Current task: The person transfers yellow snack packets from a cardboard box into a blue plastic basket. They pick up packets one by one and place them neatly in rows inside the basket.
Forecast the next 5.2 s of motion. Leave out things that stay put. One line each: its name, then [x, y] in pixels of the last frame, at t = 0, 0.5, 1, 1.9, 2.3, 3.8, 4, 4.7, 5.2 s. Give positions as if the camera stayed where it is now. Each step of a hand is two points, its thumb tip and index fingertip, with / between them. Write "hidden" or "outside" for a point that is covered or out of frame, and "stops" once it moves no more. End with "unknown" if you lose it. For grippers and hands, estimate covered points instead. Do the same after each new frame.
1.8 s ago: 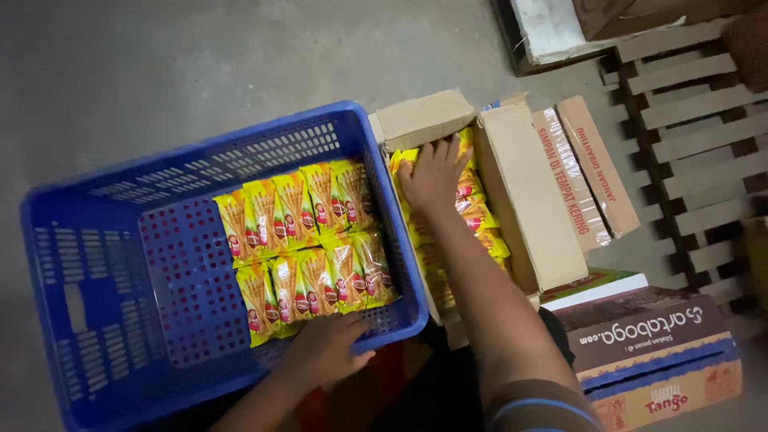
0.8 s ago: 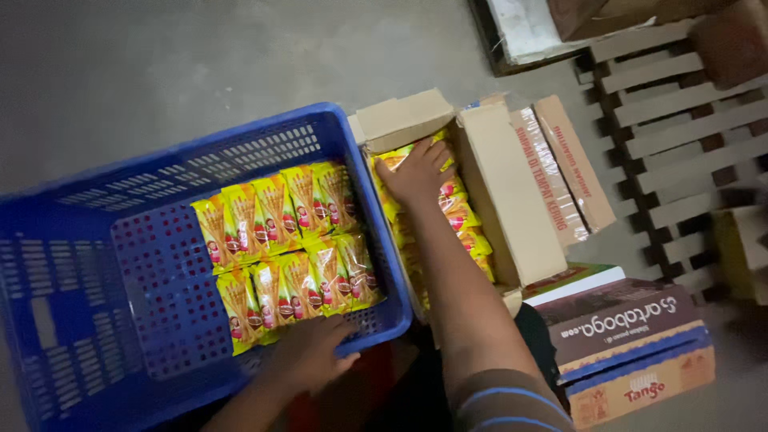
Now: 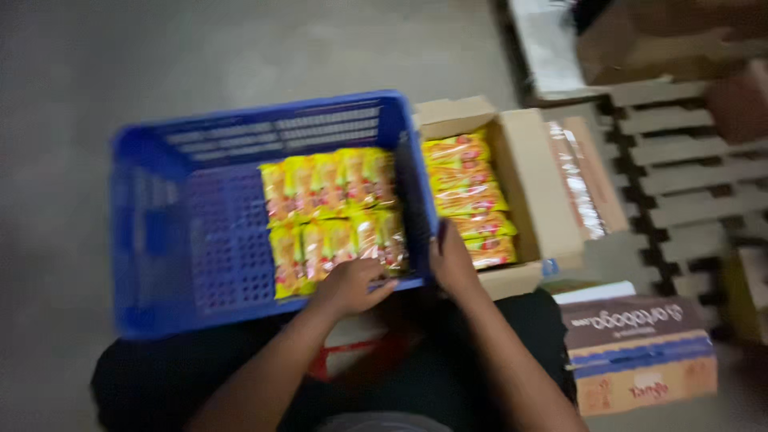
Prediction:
yellow snack packet: [286, 260] [286, 260] [290, 264] [265, 249] [359, 283] [477, 260] [482, 257] [486, 258] [490, 254]
left hand: [395, 290]/[384, 285] [295, 264]/[298, 252] [290, 235]/[282, 241] [255, 239]/[249, 234] [324, 273]/[323, 258] [401, 306]/[394, 291] stops
right hand: [434, 241]/[440, 223] [431, 243]/[445, 226] [433, 241]/[446, 230] [435, 242]/[448, 233] [417, 257]/[416, 239] [473, 271]/[461, 259] [467, 263]/[466, 245] [451, 265]/[465, 228] [481, 242]/[481, 224]

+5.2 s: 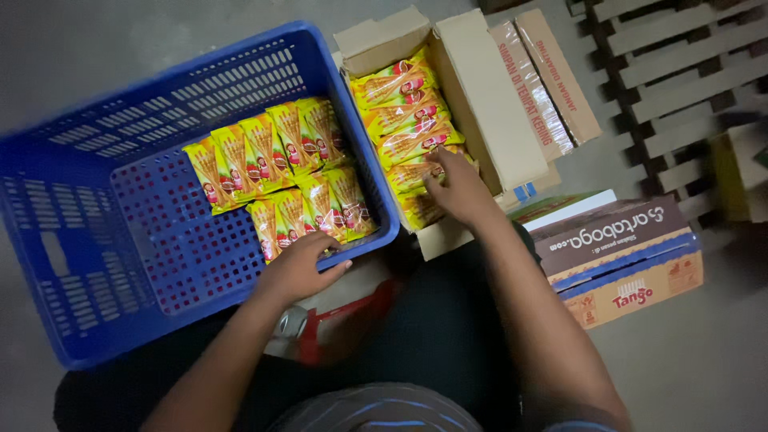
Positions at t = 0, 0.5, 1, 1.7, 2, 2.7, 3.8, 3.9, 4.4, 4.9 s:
yellow snack packet: [208, 175] [208, 175] [208, 175] [227, 178] [225, 177] [221, 210] [449, 170] [438, 162] [429, 167] [429, 168]
left hand: [348, 272]/[340, 257] [286, 232]/[294, 235] [179, 194]/[183, 191] [233, 192]/[226, 202] [233, 194]/[224, 207] [219, 241]/[204, 256] [339, 291]/[330, 260] stops
right hand: [427, 186]/[426, 166] [373, 207]/[383, 171] [379, 211]/[391, 176] [398, 202]/[416, 175] [396, 204]/[411, 172] [376, 210]/[388, 176] [481, 196]/[463, 170] [473, 179]/[451, 159] [417, 177]/[413, 165] [406, 183]/[415, 153]

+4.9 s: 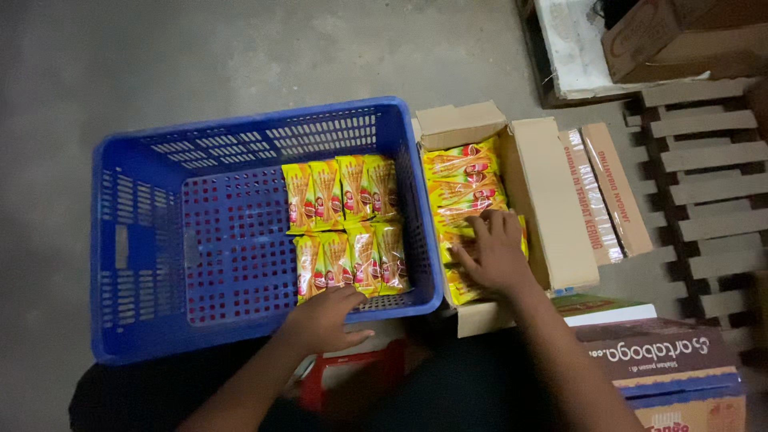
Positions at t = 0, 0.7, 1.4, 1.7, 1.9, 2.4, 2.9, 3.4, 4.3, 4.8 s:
yellow snack packet: [308, 266] [308, 266] [308, 266] [308, 266] [308, 266] [308, 266] [308, 266] [309, 270] [241, 284] [339, 324]
left hand: [368, 340]/[365, 313] [368, 339]/[364, 309] [367, 337]/[361, 313] [364, 333]/[354, 316] [352, 324]/[347, 315] [229, 251]/[239, 241] [301, 237]/[297, 243] [310, 250]/[301, 253] [231, 286]/[229, 261] [309, 300]/[307, 261]
right hand: [454, 253]/[469, 227] [440, 253]/[458, 219] [442, 251]/[453, 221] [423, 255]/[438, 228] [413, 269]/[438, 229] [414, 272]/[431, 231] [427, 268]/[452, 230] [427, 269]/[447, 227] [420, 272]/[436, 234] [386, 324]/[386, 273]

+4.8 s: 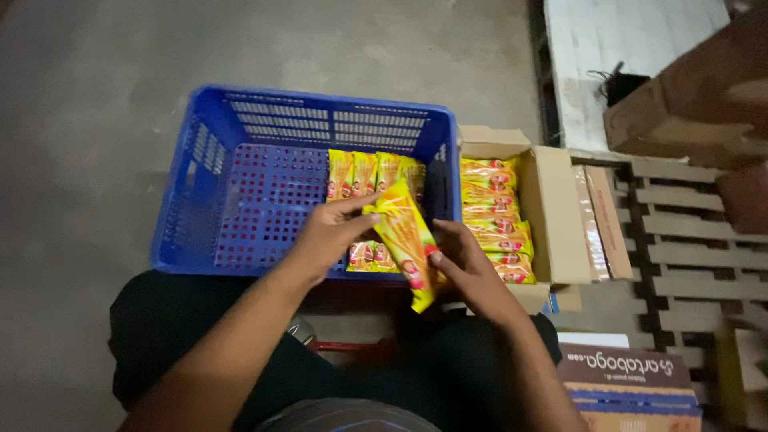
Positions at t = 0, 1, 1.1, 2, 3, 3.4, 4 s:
yellow snack packet: [406, 244] [519, 218] [505, 213] stops
left hand: [381, 225]/[381, 198] [425, 288]/[418, 273] [425, 287]/[418, 273] [422, 290]/[417, 275] [423, 290]/[415, 275] [422, 291]/[414, 278] [396, 252]/[396, 251]
right hand: [433, 260]/[436, 225] [538, 238]/[539, 228] [527, 228]/[521, 210] [473, 213]/[479, 201] [466, 209]/[483, 191] [457, 231]/[473, 209] [456, 233]/[468, 208]

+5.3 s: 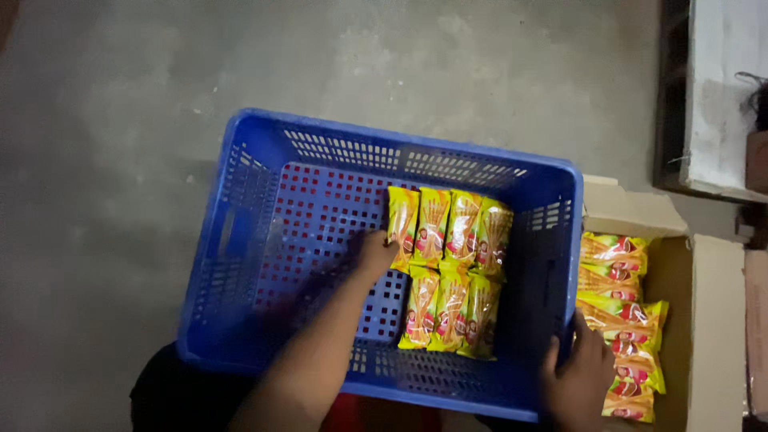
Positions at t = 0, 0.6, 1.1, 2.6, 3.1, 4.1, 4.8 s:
yellow snack packet: [402, 228] [466, 300] [545, 401] [616, 282] [620, 299] [620, 292] [620, 292]
left hand: [399, 244]/[386, 253] [440, 319]/[439, 304] outside/[522, 418] [491, 427]/[488, 401] [491, 429]/[489, 399] outside/[484, 409] [417, 340]/[423, 330]
right hand: [556, 346]/[579, 317] [549, 345]/[573, 320] [555, 413]/[559, 383] [588, 289]/[599, 263] [574, 297]/[603, 268] [545, 349]/[571, 320] [537, 359]/[571, 322]

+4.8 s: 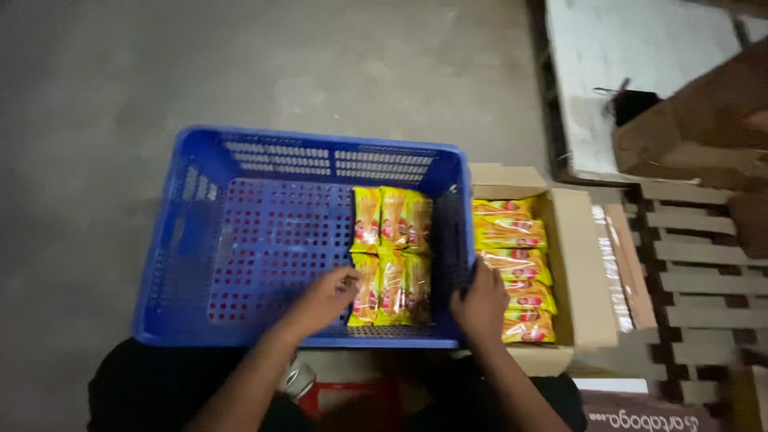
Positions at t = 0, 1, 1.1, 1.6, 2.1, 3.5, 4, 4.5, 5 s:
yellow snack packet: [365, 289] [366, 293] [367, 291] [359, 264] [398, 288] [513, 206] [510, 206] [512, 209] [504, 212]
left hand: [356, 291]/[362, 284] [367, 265]/[359, 265] [367, 265]/[360, 269] [351, 250]/[350, 252] [358, 279]/[354, 280] [417, 363]/[417, 339] [419, 364]/[417, 339] [420, 365]/[418, 333] [421, 364]/[418, 333]
right hand: [459, 298]/[479, 263] [461, 293]/[480, 262] [461, 293]/[481, 262] [463, 299]/[482, 260] [460, 297]/[459, 278] [519, 212]/[507, 196] [501, 199]/[539, 185] [479, 202]/[522, 192] [480, 206]/[525, 203]

